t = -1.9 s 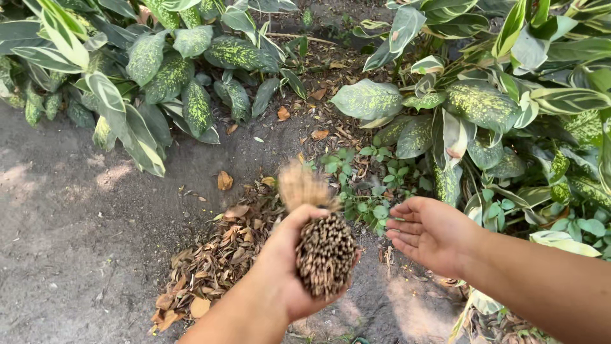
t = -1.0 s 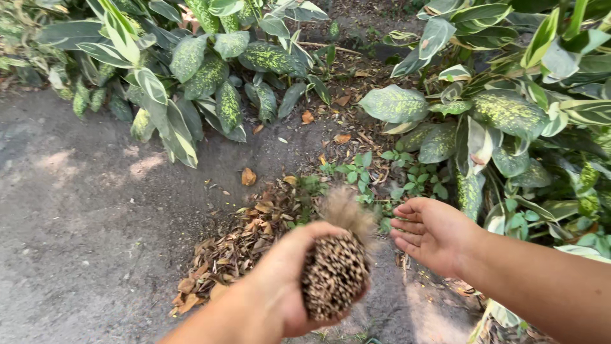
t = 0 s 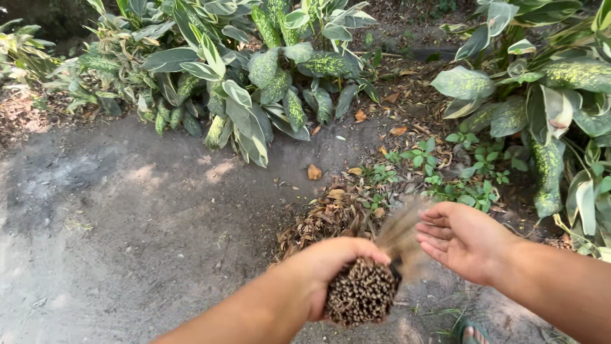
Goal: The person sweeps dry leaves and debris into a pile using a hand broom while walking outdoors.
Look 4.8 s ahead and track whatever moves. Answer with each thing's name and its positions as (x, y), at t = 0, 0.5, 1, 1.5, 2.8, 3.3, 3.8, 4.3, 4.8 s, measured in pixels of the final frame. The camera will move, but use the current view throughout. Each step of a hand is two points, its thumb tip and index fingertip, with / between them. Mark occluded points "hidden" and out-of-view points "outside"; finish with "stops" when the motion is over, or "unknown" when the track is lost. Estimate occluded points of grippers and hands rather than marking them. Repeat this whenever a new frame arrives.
stick hand broom: (372, 277) (342, 268) (349, 289) (274, 231) (272, 186) (230, 152) (254, 182) (195, 185) (277, 237)
pile of dry leaves: (323, 225) (315, 295) (330, 229) (298, 284) (301, 223) (300, 229) (291, 234) (296, 229) (321, 230)
left hand: (382, 256)/(386, 269) (358, 257)/(355, 259) (348, 268)/(346, 287) (273, 213)/(269, 229) (269, 191)/(266, 193) (235, 145)/(230, 156) (253, 169)/(251, 180) (202, 172)/(196, 191) (287, 204)/(296, 218)
right hand: (429, 211)/(422, 216) (427, 228)/(417, 232) (439, 225)/(430, 230) (418, 212)/(409, 217) (386, 200)/(380, 203) (390, 195)/(384, 200) (389, 201)/(382, 204) (383, 206)/(380, 211) (390, 221)/(384, 226)

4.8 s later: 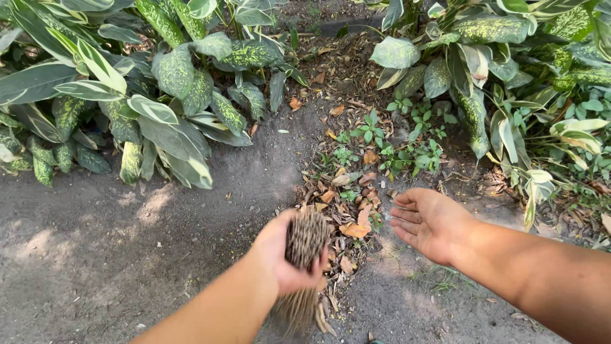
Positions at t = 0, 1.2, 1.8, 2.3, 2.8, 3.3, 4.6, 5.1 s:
stick hand broom: (305, 256) (256, 223) (334, 206) (232, 185) (238, 226) (216, 136) (207, 151) (265, 146)
pile of dry leaves: (339, 229) (335, 231) (359, 243) (343, 248) (321, 222) (294, 202) (321, 197) (310, 198)
left hand: (300, 217)/(317, 228) (258, 191)/(269, 203) (319, 158)/(347, 162) (217, 151)/(232, 173) (252, 203)/(256, 211) (215, 105)/(221, 125) (216, 137)/(215, 147) (273, 128)/(274, 143)
right hand: (402, 196)/(397, 203) (383, 187)/(378, 194) (387, 188)/(381, 195) (374, 186)/(367, 192) (385, 188)/(379, 194) (365, 165)/(359, 169) (390, 156)/(385, 162) (402, 167)/(396, 171)

